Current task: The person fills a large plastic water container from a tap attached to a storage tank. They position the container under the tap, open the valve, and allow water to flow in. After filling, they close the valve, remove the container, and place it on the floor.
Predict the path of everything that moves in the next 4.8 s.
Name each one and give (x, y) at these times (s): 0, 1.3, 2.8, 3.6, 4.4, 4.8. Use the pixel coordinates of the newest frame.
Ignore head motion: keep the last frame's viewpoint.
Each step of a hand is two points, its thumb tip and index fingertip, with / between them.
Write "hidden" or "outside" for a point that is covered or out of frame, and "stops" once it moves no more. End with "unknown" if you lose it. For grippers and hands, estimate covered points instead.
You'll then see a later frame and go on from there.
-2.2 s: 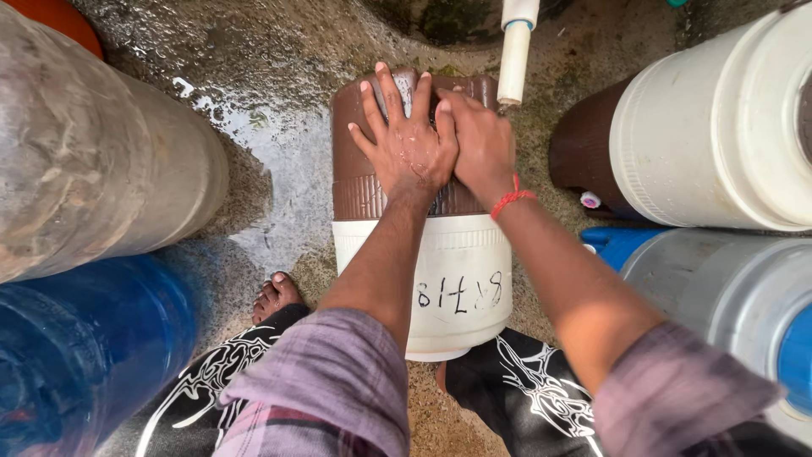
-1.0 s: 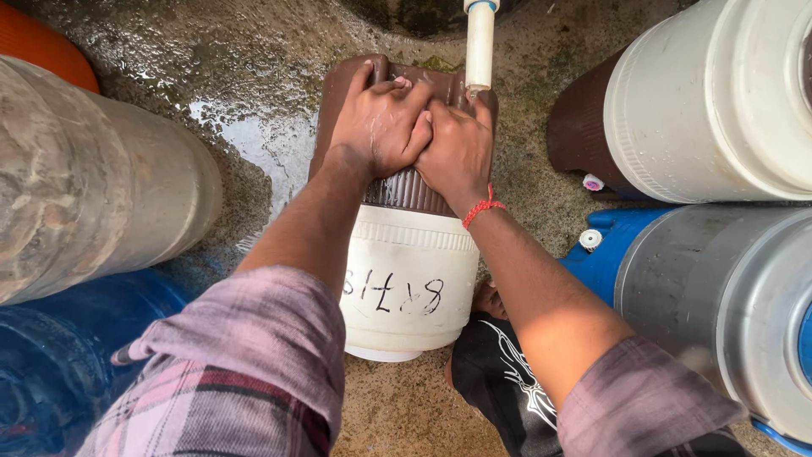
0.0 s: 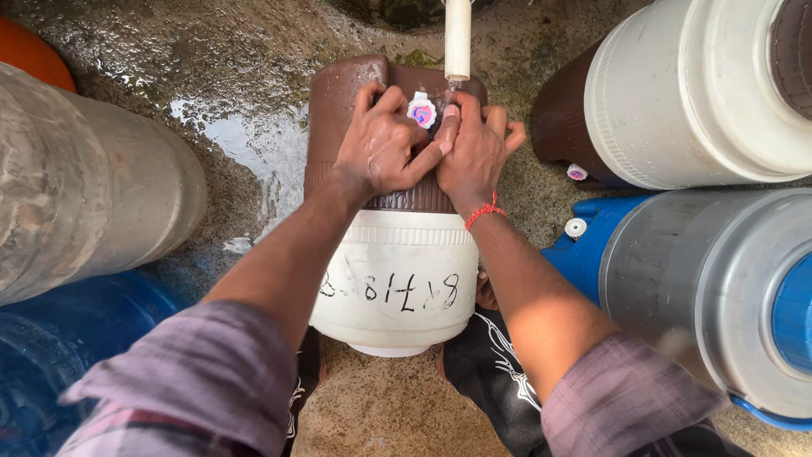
brown and white water jug with handwritten numbers and flower print: (395, 209) (403, 207) (412, 200) (418, 208) (454, 200) (451, 202)
left hand: (441, 150)/(413, 152) (432, 156)/(398, 144) (432, 85)/(424, 47) (425, 84)/(416, 56) (416, 54)/(373, 61) (438, 60)/(416, 58)
right hand: (449, 112)/(452, 98) (449, 103)/(449, 101) (435, 82)/(449, 97) (437, 104)/(447, 91) (506, 91)/(506, 85) (500, 80)/(522, 81)

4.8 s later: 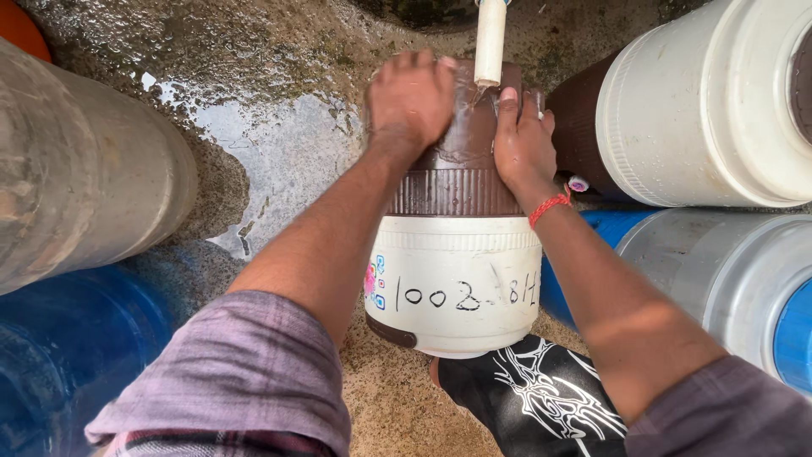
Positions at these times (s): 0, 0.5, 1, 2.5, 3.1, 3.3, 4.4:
brown and white water jug with handwritten numbers and flower print: (453, 211) (470, 209) (458, 208) (443, 217) (444, 212) stops
left hand: (450, 64)/(424, 61) (447, 84)/(411, 48) (550, 118)/(503, 94) (465, 72)/(448, 56) (431, 60)/(417, 59) (434, 59)/(421, 57) (459, 81)/(438, 49)
right hand: (511, 89)/(530, 91) (511, 89)/(523, 130) (546, 104)/(510, 96) (455, 98)/(494, 101) (433, 138)/(480, 99) (446, 132)/(482, 103) (469, 88)/(493, 110)

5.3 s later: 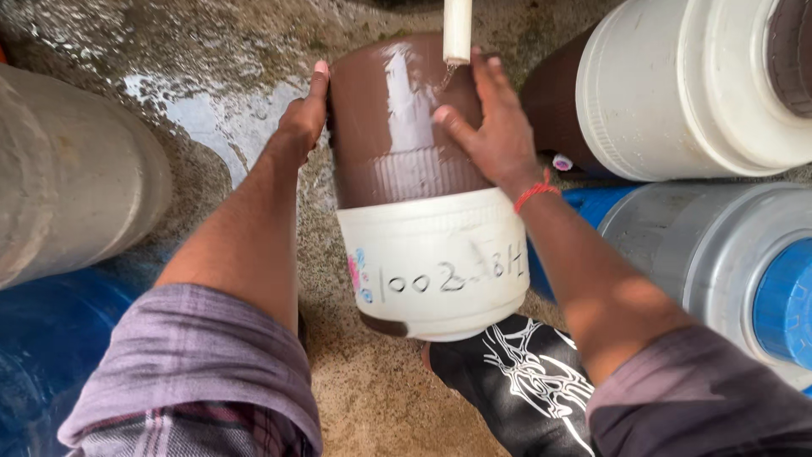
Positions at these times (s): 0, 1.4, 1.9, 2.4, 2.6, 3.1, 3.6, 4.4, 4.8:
brown and white water jug with handwritten numbers and flower print: (428, 192) (424, 177) (446, 188) (433, 184) (435, 188) (438, 188) (418, 185) (406, 196) (412, 196)
left hand: (320, 67)/(324, 99) (475, 97)/(467, 38) (447, 81)/(391, 57) (459, 30)/(405, 17) (363, 65)/(369, 95) (478, 59)/(422, 20) (383, 36)/(341, 26) (351, 32)/(304, 39) (396, 51)/(374, 10)
right hand: (438, 121)/(479, 64) (489, 69)/(551, 79) (517, 91)/(569, 92) (498, 84)/(557, 82) (510, 85)/(562, 79) (502, 83)/(556, 75) (445, 70)/(518, 47) (393, 84)/(415, 29) (401, 86)/(425, 28)

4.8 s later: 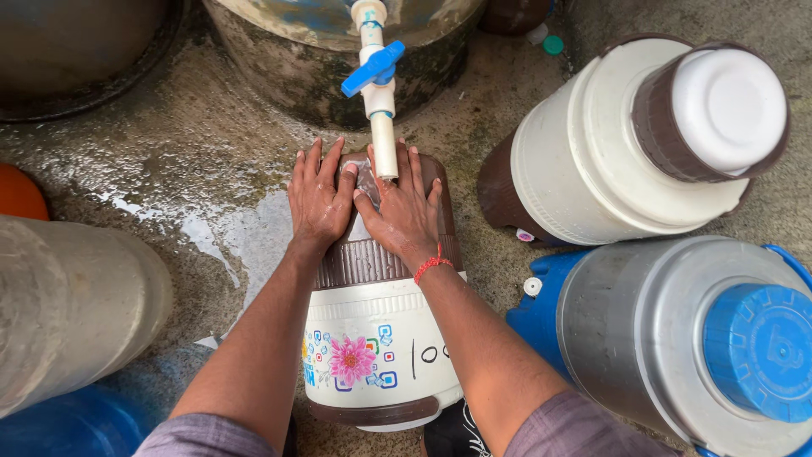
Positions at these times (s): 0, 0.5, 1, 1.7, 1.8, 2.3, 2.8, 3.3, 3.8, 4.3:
brown and white water jug with handwritten numbers and flower print: (382, 287) (385, 286) (364, 290) (405, 279) (407, 280) (415, 282) (394, 278) (405, 273) (380, 275) (386, 267)
left hand: (352, 171)/(335, 142) (363, 157)/(320, 145) (270, 164)/(298, 182) (392, 171)/(379, 137) (372, 155)/(358, 132) (369, 150)/(348, 159) (304, 154)/(317, 181) (416, 176)/(424, 142) (341, 148)/(341, 139) (380, 146)/(374, 128)
right hand: (359, 197)/(374, 150) (380, 184)/(398, 169) (320, 203)/(337, 151) (419, 180)/(430, 140) (419, 184)/(432, 141) (437, 185)/(455, 142) (394, 191)/(415, 141) (415, 189)/(433, 140) (355, 189)/(390, 163) (383, 176)/(416, 124)

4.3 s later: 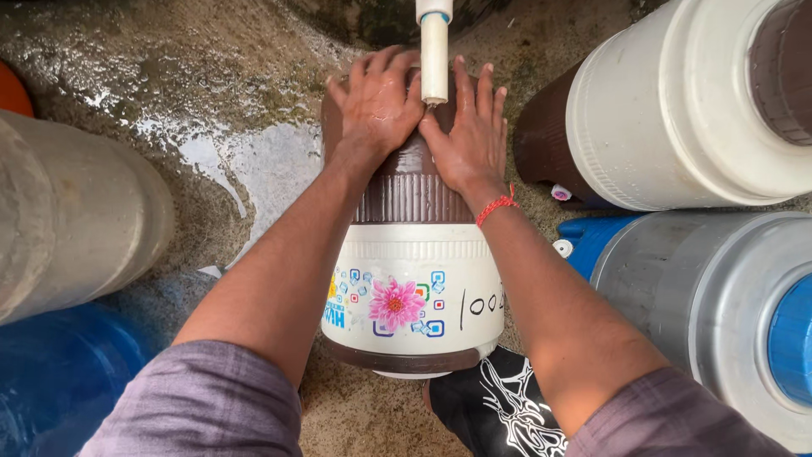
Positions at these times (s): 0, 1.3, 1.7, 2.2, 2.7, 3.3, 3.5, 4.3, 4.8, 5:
brown and white water jug with handwritten numbers and flower print: (411, 222) (391, 248) (394, 254) (392, 239) (380, 243) (380, 247) (372, 247) (341, 256) (341, 266) (346, 256)
left hand: (421, 80)/(414, 59) (347, 127)/(317, 91) (398, 148)/(361, 104) (394, 142)/(355, 91) (362, 140)/(325, 99) (397, 168)/(328, 139) (382, 138)/(307, 140) (343, 130)/(257, 112) (349, 126)/(260, 113) (330, 120)/(257, 122)
right hand: (419, 118)/(465, 58) (361, 144)/(396, 76) (400, 175)/(433, 119) (411, 121)/(418, 90) (388, 180)/(406, 132) (423, 131)/(458, 106) (388, 167)/(416, 129) (407, 168)/(427, 154) (421, 172)/(416, 178) (423, 170)/(413, 159)

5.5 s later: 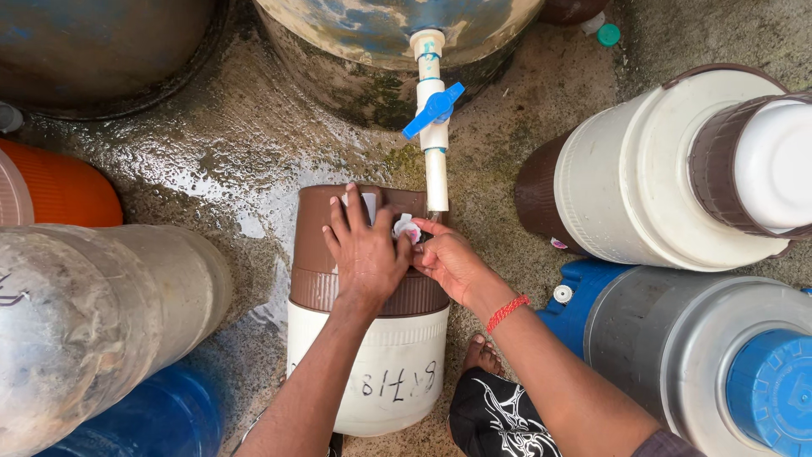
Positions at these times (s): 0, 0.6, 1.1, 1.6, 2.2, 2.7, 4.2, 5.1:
brown and white water jug with handwritten numbers and flower print: (369, 311) (360, 308) (358, 309) (404, 307) (393, 301) (386, 303) (363, 306) (361, 304)
left hand: (402, 234)/(380, 212) (396, 236)/(375, 232) (399, 242)/(365, 233) (388, 235)/(356, 232) (348, 234)/(317, 220) (321, 237)/(296, 213) (365, 216)/(291, 212) (365, 215)/(291, 211)
right hand: (424, 256)/(409, 222) (411, 245)/(436, 238) (422, 250)/(461, 231) (464, 223)/(482, 206) (380, 289)/(379, 239) (387, 266)/(404, 217) (406, 205)/(431, 204) (448, 293)/(449, 315)

